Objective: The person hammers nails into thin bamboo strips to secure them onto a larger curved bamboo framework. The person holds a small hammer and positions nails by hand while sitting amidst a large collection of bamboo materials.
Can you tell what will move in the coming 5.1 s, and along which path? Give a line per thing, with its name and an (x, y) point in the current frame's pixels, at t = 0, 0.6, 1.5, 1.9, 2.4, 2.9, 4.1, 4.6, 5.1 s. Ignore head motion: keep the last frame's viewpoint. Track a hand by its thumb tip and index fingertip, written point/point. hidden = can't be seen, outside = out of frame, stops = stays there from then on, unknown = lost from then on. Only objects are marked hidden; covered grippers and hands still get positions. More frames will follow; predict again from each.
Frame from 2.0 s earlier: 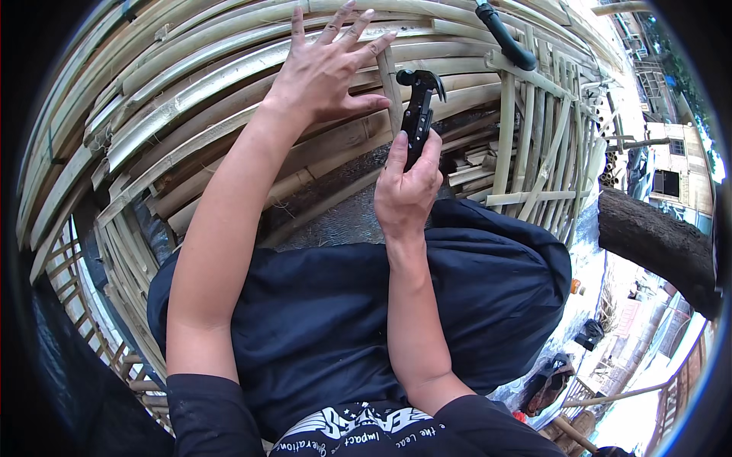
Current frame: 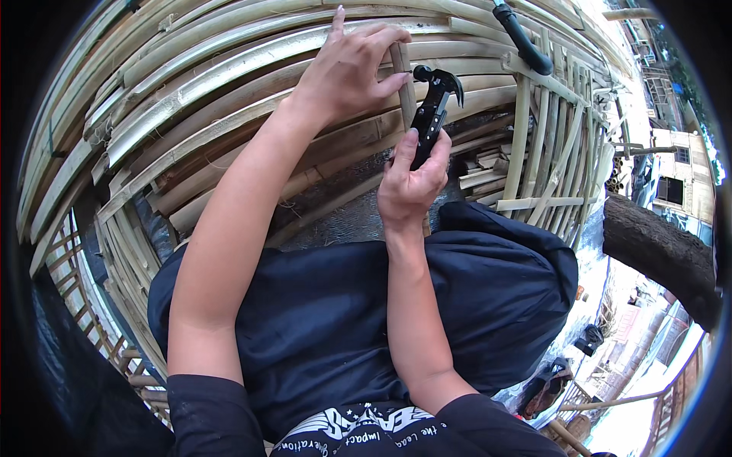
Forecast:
small black claw hammer: (431, 112) (441, 117) (440, 119) (434, 117) (453, 128) (439, 111) (443, 66) (439, 60) (441, 105)
short flat bamboo strip: (409, 114) (405, 120) (408, 119) (406, 115) (405, 121) (413, 111) (405, 71) (403, 64) (411, 104)
long thin curved bamboo slat: (258, 110) (258, 110) (258, 110) (258, 110) (258, 110) (244, 122) (191, 130) (154, 149) (235, 107)
left hand: (404, 76)/(406, 47) (375, 131)/(410, 86) (380, 125)/(410, 77) (378, 123)/(411, 69) (381, 122)/(410, 73) (384, 103)/(414, 59) (320, 55)/(319, 36) (280, 64)/(272, 43) (337, 73)/(338, 55)
right hand: (408, 129)/(415, 128) (420, 133)/(422, 132) (417, 136)/(422, 133) (413, 135)/(420, 131) (428, 137)/(433, 146) (421, 120)/(437, 134) (414, 81)/(429, 96) (409, 73)/(425, 90) (415, 115)/(429, 133)

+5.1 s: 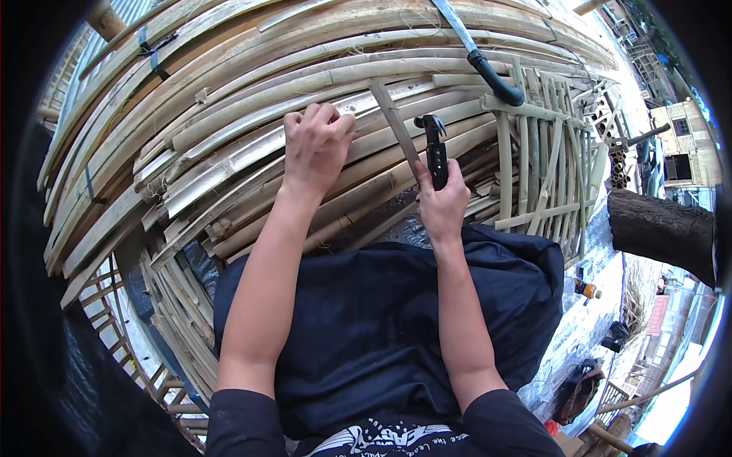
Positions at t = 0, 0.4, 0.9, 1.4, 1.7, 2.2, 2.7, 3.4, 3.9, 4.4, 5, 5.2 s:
small black claw hammer: (436, 151) (436, 148) (445, 145) (444, 143) (447, 149) (451, 152) (455, 157) (454, 158) (453, 159) (446, 158) (473, 162) (446, 167)
short flat bamboo strip: (412, 154) (413, 154) (425, 153) (425, 154) (427, 161) (429, 162) (435, 166) (435, 167) (434, 168) (426, 174) (421, 178) (420, 172)
long thin curved bamboo slat: (274, 168) (279, 163) (275, 162) (270, 168) (270, 165) (273, 164) (296, 186) (290, 190) (289, 190) (293, 183) stops
left hand: (352, 136)/(350, 122) (355, 130)/(354, 116) (368, 118)/(359, 112) (377, 123)/(364, 108) (369, 115)/(361, 110) (365, 124)/(369, 126) (378, 128)/(377, 130) (380, 127)/(378, 133) (381, 129)/(379, 131) (400, 127)/(398, 96) (403, 136)/(403, 105) (402, 138)/(402, 100)
right hand: (416, 163)/(429, 175) (417, 159)/(428, 173) (429, 158)/(434, 171) (429, 157)/(436, 171) (428, 162)/(436, 176) (433, 165)/(442, 179) (437, 168)/(444, 180) (437, 170)/(444, 183) (435, 170)/(443, 182) (428, 170)/(437, 182) (459, 167)/(451, 174) (439, 169)/(429, 175)

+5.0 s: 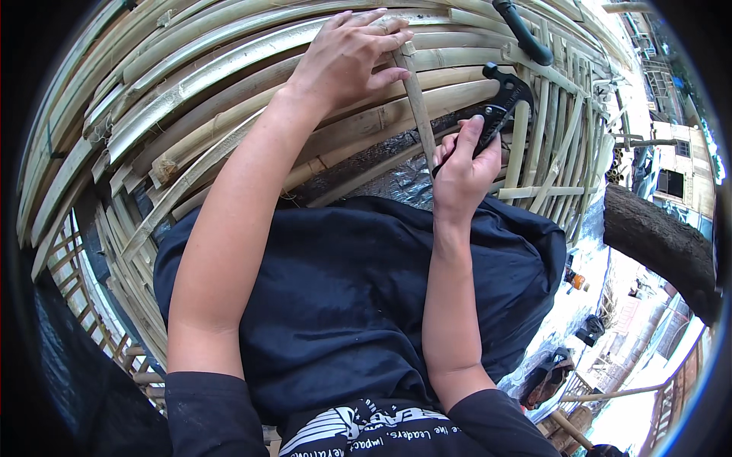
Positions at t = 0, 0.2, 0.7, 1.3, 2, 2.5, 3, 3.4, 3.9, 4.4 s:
small black claw hammer: (492, 114) (457, 114) (451, 114) (432, 109) (423, 118) (409, 118) (420, 101) (424, 105) (421, 105) (462, 122)
short flat bamboo strip: (423, 123) (422, 116) (424, 112) (423, 107) (425, 114) (422, 115) (423, 116) (426, 117) (421, 117) (421, 114)
long thin curved bamboo slat: (268, 114) (265, 113) (253, 124) stops
left hand: (406, 70)/(411, 35) (405, 73)/(411, 30) (392, 87)/(414, 29) stops
right hand: (475, 116)/(461, 124) (448, 115)/(433, 121) (424, 112)/(410, 115) (409, 111)/(405, 125) (425, 116)/(396, 108) (415, 118)/(389, 110) (401, 114)/(402, 120) (407, 117)/(403, 126) (407, 116)/(405, 121) (428, 114)/(436, 124)

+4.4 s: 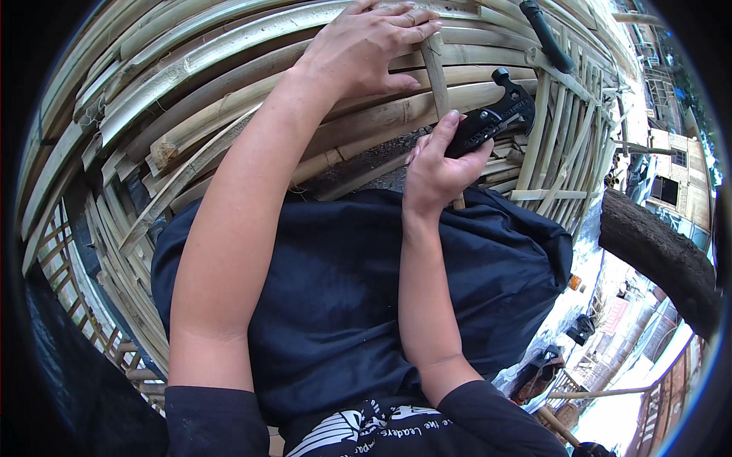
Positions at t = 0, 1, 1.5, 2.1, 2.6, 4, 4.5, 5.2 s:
small black claw hammer: (485, 122) (492, 83) (482, 96) (470, 92) (465, 90) (469, 92) stops
long thin curved bamboo slat: (261, 107) (269, 107) (263, 91) (258, 100) (257, 95) (301, 79) (304, 83) (273, 97)
left hand: (416, 76)/(437, 17) (403, 52)/(400, 32) (399, 65)/(401, 46) (312, 104)/(322, 58) (292, 95)/(321, 64) (427, 61)/(432, 55) (439, 51)/(435, 52) (422, 67)/(432, 14)
right hand: (452, 110)/(458, 121) (465, 88)/(472, 100) (455, 104)/(464, 115) (446, 99)/(456, 110) stops

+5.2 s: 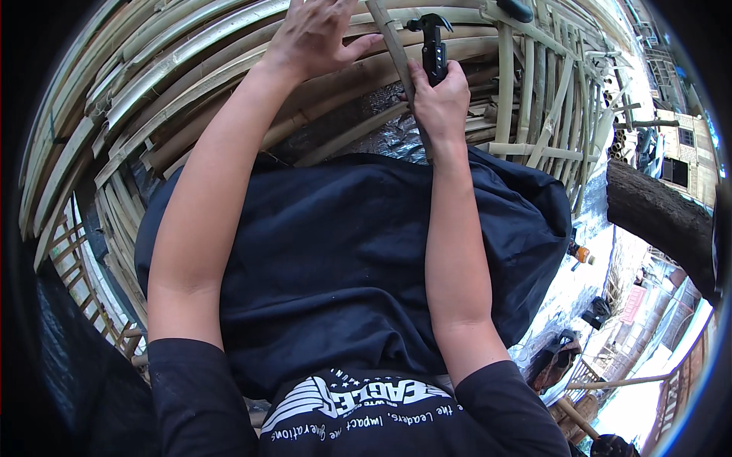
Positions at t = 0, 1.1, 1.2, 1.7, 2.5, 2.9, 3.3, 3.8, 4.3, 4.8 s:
small black claw hammer: (433, 51) (448, 45) (447, 44) (444, 44) (439, 45) (439, 44) (439, 44) (433, 47) (447, 48) (434, 50)
short flat bamboo strip: (405, 73) (426, 68) (425, 68) (422, 69) (418, 71) (418, 72) (418, 72) (409, 76) stops
long thin curved bamboo slat: (238, 71) (236, 84) (235, 86) (226, 88) (228, 88) (227, 90) (226, 92) (242, 84) (250, 78) (246, 84)
left hand: (373, 34)/outside (371, 31)/(368, 16) (373, 32)/(368, 17) (378, 30)/(377, 17) (376, 31)/(375, 13) (377, 31)/(376, 15) (378, 32)/(378, 15) (396, 51)/outside stops
right hand: (408, 62)/(423, 74) (427, 53)/(435, 68) (424, 52)/(435, 69) (420, 53)/(432, 68) (417, 55)/(430, 68) (416, 53)/(430, 67) (416, 55)/(429, 67) (410, 56)/(427, 68) (425, 52)/(438, 64) (417, 67)/(427, 64)

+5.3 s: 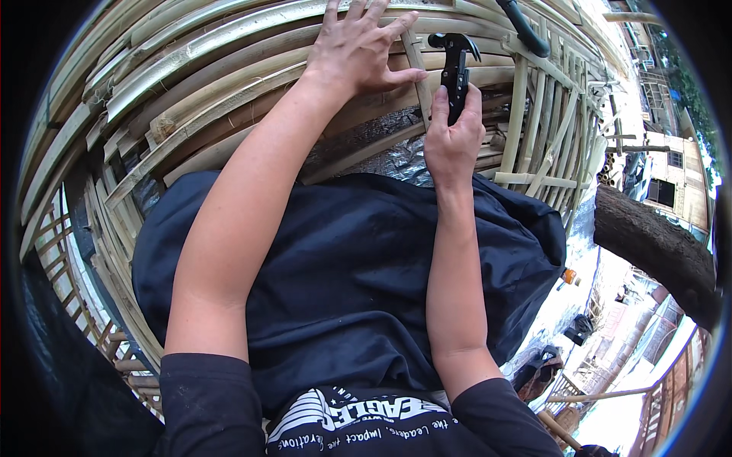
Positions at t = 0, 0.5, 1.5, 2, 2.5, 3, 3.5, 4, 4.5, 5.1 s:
small black claw hammer: (455, 75) (472, 80) (441, 99) (442, 107) (462, 87) (448, 87) (435, 83) (429, 85) (423, 83) (462, 123)
right hand: (439, 88)/(447, 85) (444, 88)/(447, 87) (443, 99)/(429, 100) (443, 97)/(423, 92) (433, 96)/(445, 88) (423, 101)/(438, 92) (433, 105)/(443, 99) (426, 105)/(434, 100) (419, 104)/(437, 102) (421, 111)/(431, 108)

